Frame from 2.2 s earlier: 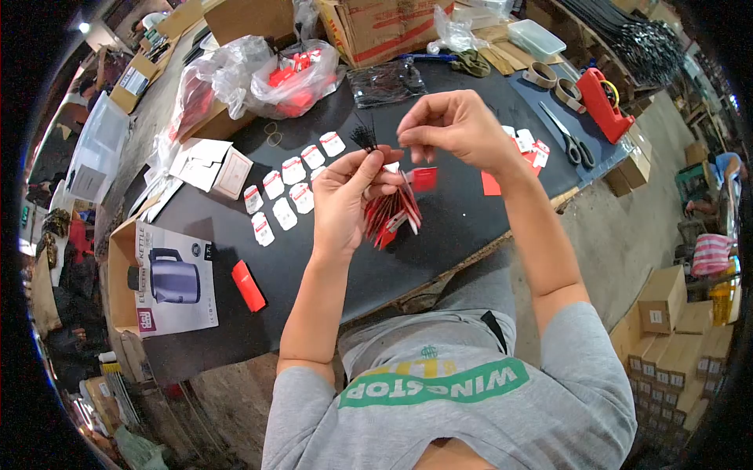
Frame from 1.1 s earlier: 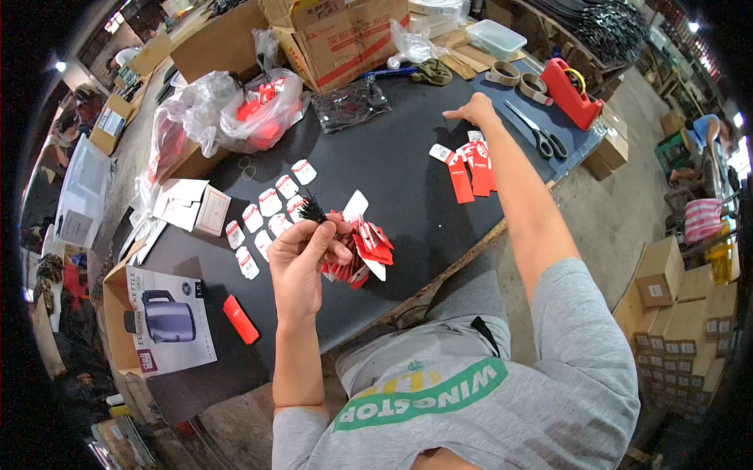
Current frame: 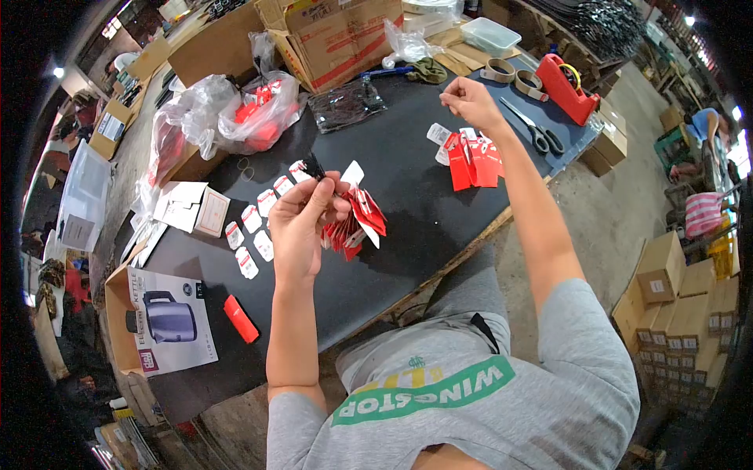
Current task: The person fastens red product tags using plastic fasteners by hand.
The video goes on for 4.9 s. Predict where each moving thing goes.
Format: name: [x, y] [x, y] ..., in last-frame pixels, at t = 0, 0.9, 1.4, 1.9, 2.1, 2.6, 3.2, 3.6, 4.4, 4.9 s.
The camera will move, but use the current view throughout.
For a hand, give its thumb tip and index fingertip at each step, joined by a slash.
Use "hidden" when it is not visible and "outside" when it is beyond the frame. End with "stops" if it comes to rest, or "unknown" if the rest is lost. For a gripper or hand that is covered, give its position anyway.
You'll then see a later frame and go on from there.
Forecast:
large bundle of red tags with black fasteners: [352, 221] [367, 198] [368, 206] [332, 241] [323, 254] [336, 248] [385, 240] [373, 249] [374, 242] [385, 238]
small bunch of red and white tags: [468, 160] [387, 193] hidden hidden hidden hidden hidden hidden hidden hidden
left hand: [325, 183]/[333, 177] [339, 147]/[351, 144] [343, 166]/[351, 162] [283, 206]/[293, 198] [259, 222]/[270, 213] [298, 215]/[309, 207] [348, 209]/[356, 208] [334, 224]/[343, 224] [327, 222]/[338, 219] [336, 216]/[345, 213]
right hand: [440, 98]/[441, 95] [353, 147]/[353, 139] [349, 143]/[342, 134] [421, 175]/[400, 176] [405, 234]/[393, 223] [383, 200]/[383, 198] [380, 146]/[376, 137] [470, 118]/[495, 106] [475, 110]/[478, 110] [460, 116]/[468, 109]

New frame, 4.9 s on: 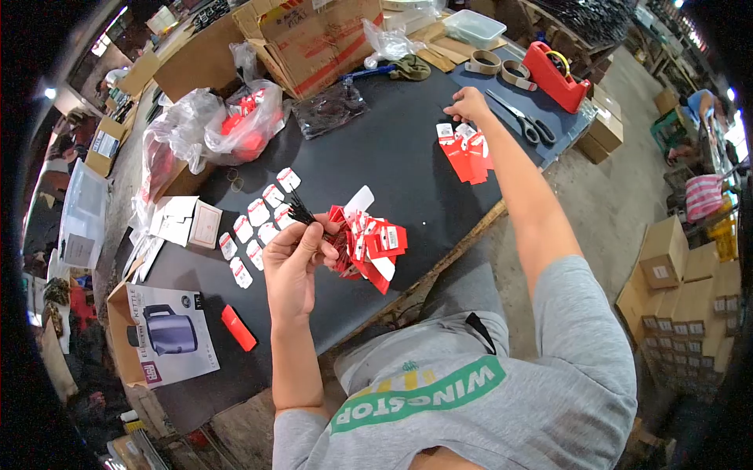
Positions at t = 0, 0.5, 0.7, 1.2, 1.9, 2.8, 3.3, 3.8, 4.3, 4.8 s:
large bundle of red tags with black fasteners: [365, 244] [338, 251] [344, 251] [340, 250] [339, 203] [369, 215] [369, 217] [361, 222] [368, 222] [372, 218]
fanned bunch of red and white tags: [467, 154] [458, 152] [460, 152] [454, 152] [351, 209] hidden hidden hidden hidden hidden
left hand: [313, 225]/[324, 221] [301, 230]/[310, 225] [302, 229]/[312, 224] [300, 221]/[309, 215] [314, 154]/[326, 151] [337, 166]/[349, 172] [333, 160]/[348, 154] [331, 164]/[344, 156] [336, 165]/[350, 158] [343, 166]/[356, 157]
right hand: [445, 111]/[453, 103] [441, 113]/[450, 103] [441, 113]/[443, 104] [441, 103]/[440, 99] [380, 136]/[355, 111] [345, 117]/[338, 104] [333, 122]/[314, 121] [346, 145]/[294, 118] [361, 152]/[303, 126] [385, 137]/[326, 108]

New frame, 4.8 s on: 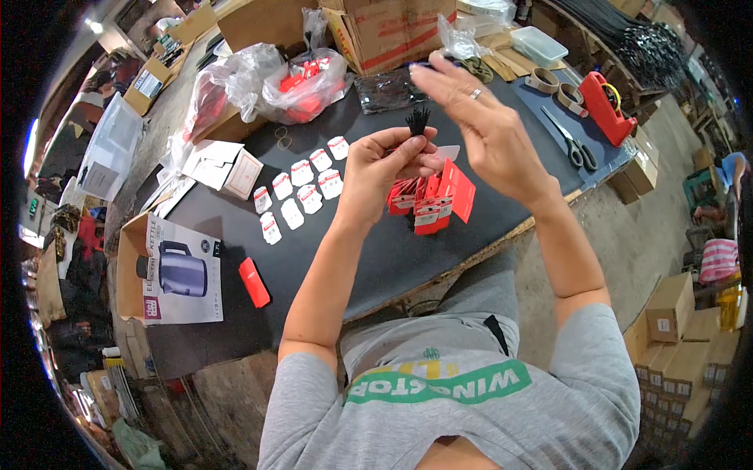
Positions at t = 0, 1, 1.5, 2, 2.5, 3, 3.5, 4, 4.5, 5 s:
large bundle of red tags with black fasteners: [433, 193] [432, 198] [434, 201] [444, 225] [441, 192] [451, 199] [477, 171] [497, 145] [509, 152] [505, 149]
strip of clear tape: hidden hidden hidden hidden hidden hidden hidden [624, 114] [633, 122] [633, 132]
left hand: [418, 137]/[429, 133] [424, 143]/[436, 141] [423, 143]/[429, 127] [440, 160]/[439, 105] [438, 143]/[437, 139] [432, 129]/[435, 127] [450, 123]/[451, 127] [471, 112]/[467, 115] [484, 116]/[479, 118] [476, 111]/[476, 115]
right hand: [469, 118]/[426, 77] [473, 120]/[416, 84] [452, 118]/[442, 64] [446, 168]/[433, 165] [432, 133]/[433, 134] [441, 111]/[438, 114] [589, 90]/[587, 85] [628, 116]/[628, 122] [638, 121]/[634, 126] [636, 131]/[634, 133]

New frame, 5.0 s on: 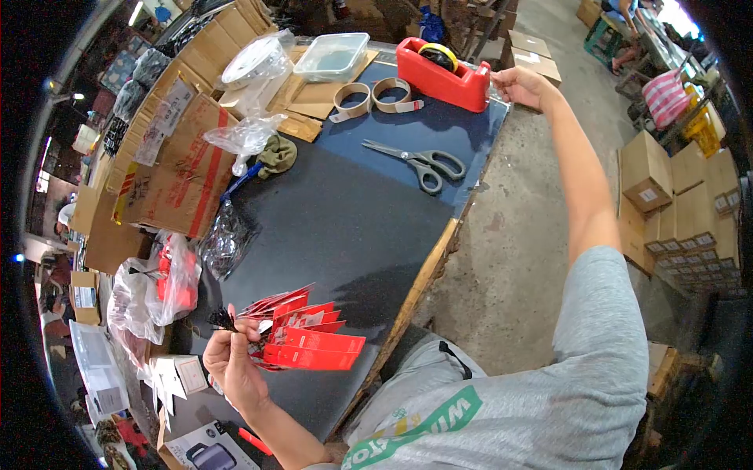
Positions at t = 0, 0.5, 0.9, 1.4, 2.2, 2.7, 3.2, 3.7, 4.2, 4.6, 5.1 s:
large bundle of red tags with black fasteners: [294, 330] [268, 347] [293, 379] [287, 397] [288, 396] [285, 398] [290, 407] [281, 420] [278, 411] [272, 412] [263, 410]
strip of clear tape: [491, 80] [494, 96] [287, 347] [248, 377] [248, 364] [246, 366] [226, 404] [234, 397] [237, 391] [221, 380] [218, 378]
left hand: [240, 331]/[243, 335] [221, 333]/[225, 323] [242, 355]/[249, 344] [246, 366]/[248, 354] [250, 373]/[252, 366] [246, 369]/[250, 361] [249, 379]/[253, 370] [245, 385]/[249, 376] [246, 381]/[249, 373] [222, 386]/[227, 376] [226, 387]/[221, 373]
right hand: [494, 77]/[491, 81] [487, 109]/[486, 108] [298, 343]/[257, 312] [245, 369]/[203, 339] [238, 374]/[224, 321] [237, 372]/[217, 330] [232, 402]/[156, 360] [248, 385]/[183, 385] [250, 376]/[183, 377] [222, 381]/[219, 369] [220, 382]/[220, 376]

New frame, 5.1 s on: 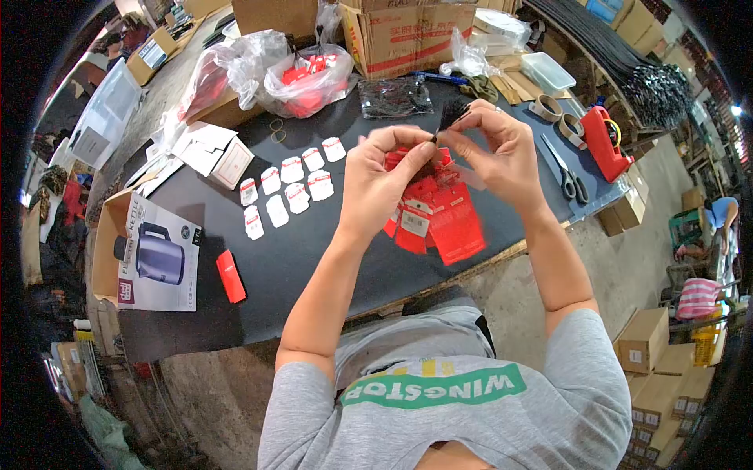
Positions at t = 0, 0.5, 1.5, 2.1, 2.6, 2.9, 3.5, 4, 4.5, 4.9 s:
large bundle of red tags with black fasteners: [433, 206] [452, 179] [446, 215] [417, 223] [406, 264] [400, 231] [410, 234] [387, 210] [384, 139] [321, 46]
left hand: [431, 151]/[432, 140] [436, 125]/[436, 115] [445, 191]/[446, 165] [432, 174]/[437, 161] [433, 242]/[441, 230] [411, 237]/[402, 208] [418, 190]/[409, 171] [413, 152]/[408, 142] [313, 69]/[305, 65] [285, 70]/[280, 70]
right hand: [446, 140]/[453, 136] [455, 115]/[460, 110] [444, 178]/[457, 172] [448, 179]/[451, 166] [439, 243]/[433, 222] [410, 218]/[434, 203] [415, 189]/[423, 177] [402, 181]/[388, 170] [406, 86]/[382, 106] [334, 4]/[320, 20]

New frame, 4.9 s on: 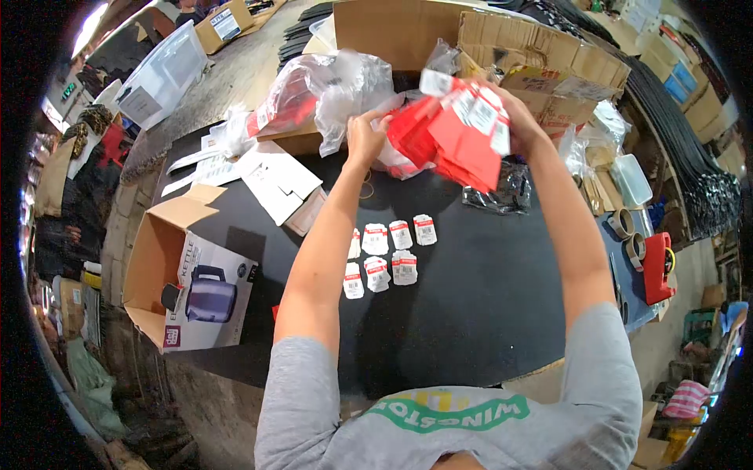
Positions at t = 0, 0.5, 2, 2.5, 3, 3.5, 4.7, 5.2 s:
large bundle of red tags with black fasteners: [455, 129] [392, 95] [418, 129] [421, 121] [418, 133] [416, 128] hidden hidden
clear plastic bag of red tag bundles: [406, 153] [405, 146] [411, 149] [412, 143] [407, 146] [403, 146] [409, 127] [396, 149]
left hand: [390, 120]/[382, 116] [369, 134]/[370, 108] [388, 104]/[377, 115] [389, 81]/[380, 86] [391, 94]/[383, 85] [371, 93]/[368, 95] [362, 90]/[363, 94] [401, 255]/[376, 226]
right hand: [480, 77]/[458, 89] [422, 69]/[406, 67] [438, 104]/[425, 118] [426, 98]/[438, 109] [399, 103]/[409, 113] [429, 99]/[434, 84] [450, 75]/[455, 64] unknown

